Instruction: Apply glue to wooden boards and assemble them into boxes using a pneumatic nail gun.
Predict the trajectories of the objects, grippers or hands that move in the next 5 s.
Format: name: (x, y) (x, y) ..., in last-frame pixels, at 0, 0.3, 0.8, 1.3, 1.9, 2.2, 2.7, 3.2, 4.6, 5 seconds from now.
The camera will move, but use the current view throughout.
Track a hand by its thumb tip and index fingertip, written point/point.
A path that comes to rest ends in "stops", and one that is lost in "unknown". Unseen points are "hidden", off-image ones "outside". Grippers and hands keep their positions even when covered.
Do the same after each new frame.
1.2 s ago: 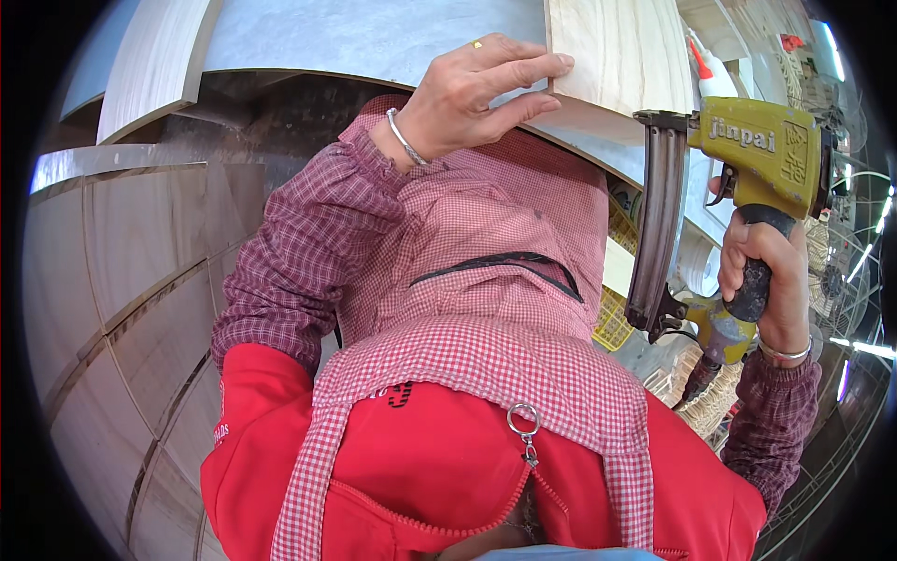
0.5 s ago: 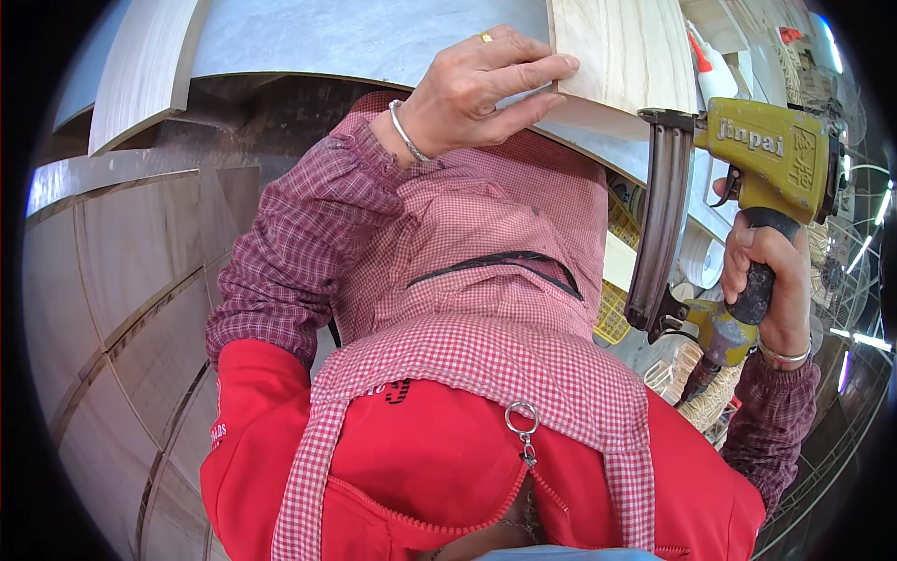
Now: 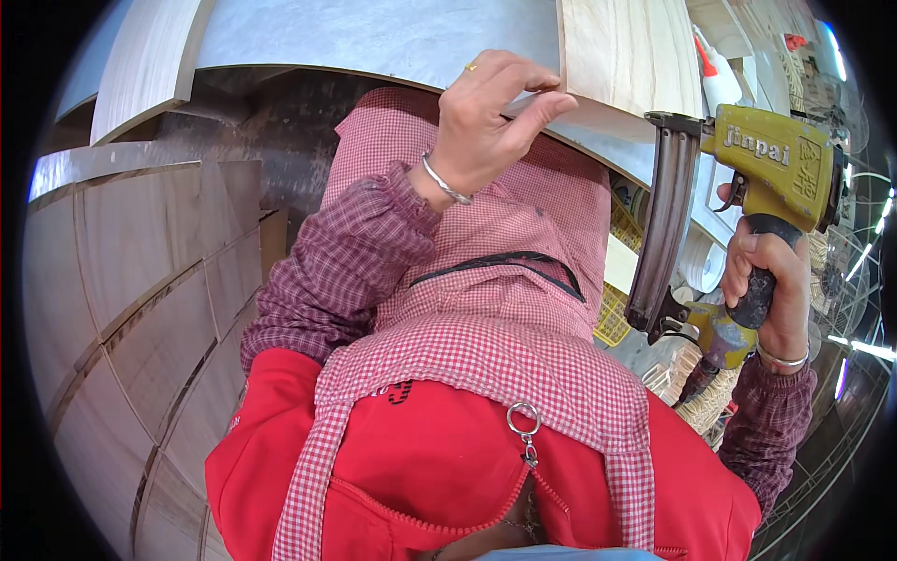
yellow pneumatic nail gun: (758, 203) (757, 205) (758, 204) (753, 187) (746, 179) (751, 177) (768, 190) (762, 225) (728, 163) (754, 184)
long wooden board with end panels (partly assembled box): (626, 49) (625, 51) (626, 48) (634, 37) (637, 22) (645, 26) (640, 32) (590, 19) outside outside
left hand: (567, 111)/(557, 88) (571, 99)/(559, 87) (553, 94)/(562, 77) (556, 77)/(587, 49) (537, 70)/(599, 61) (538, 70)/(608, 63) (519, 62)/(593, 54) (512, 49)/(547, 32) outside (512, 24)/(541, 46)
right hand: (748, 247)/(723, 203) (747, 242)/(721, 195) (750, 244)/(725, 201) (746, 238)/(733, 235) (737, 234)/(725, 225) (743, 230)/(732, 229) (757, 239)/(749, 255) (755, 248)/(748, 262) (715, 158)/(737, 159) (732, 246)/(752, 168)

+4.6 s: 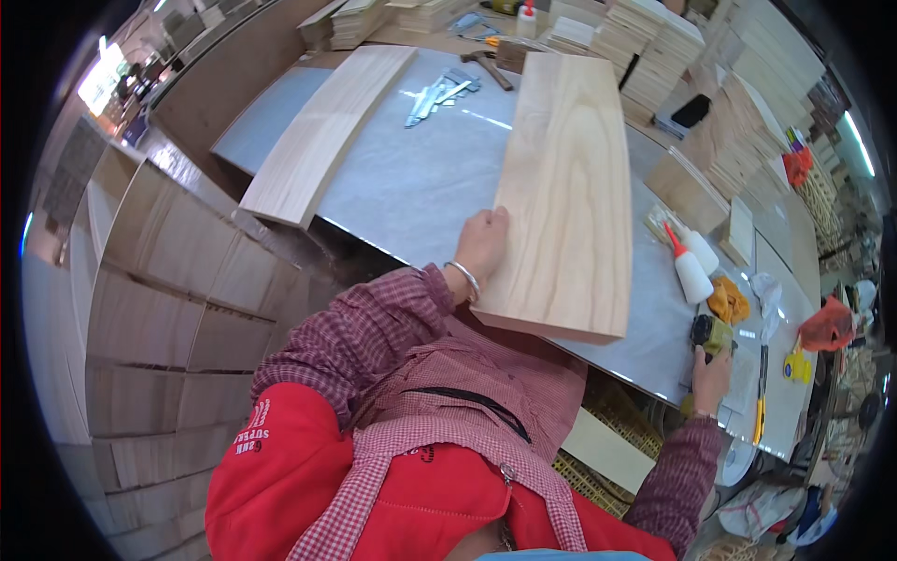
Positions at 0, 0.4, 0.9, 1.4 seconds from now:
long wooden board with end panels (partly assembled box): (563, 189) (573, 200) (535, 208) (531, 206)
left hand: (499, 214)/(502, 227) (543, 256)/(561, 273) (521, 318)/(552, 310) (416, 290)/(425, 294)
right hand: (698, 350)/(719, 345) (665, 385)/(684, 332) (566, 364)/(579, 335) (556, 348)/(556, 328)

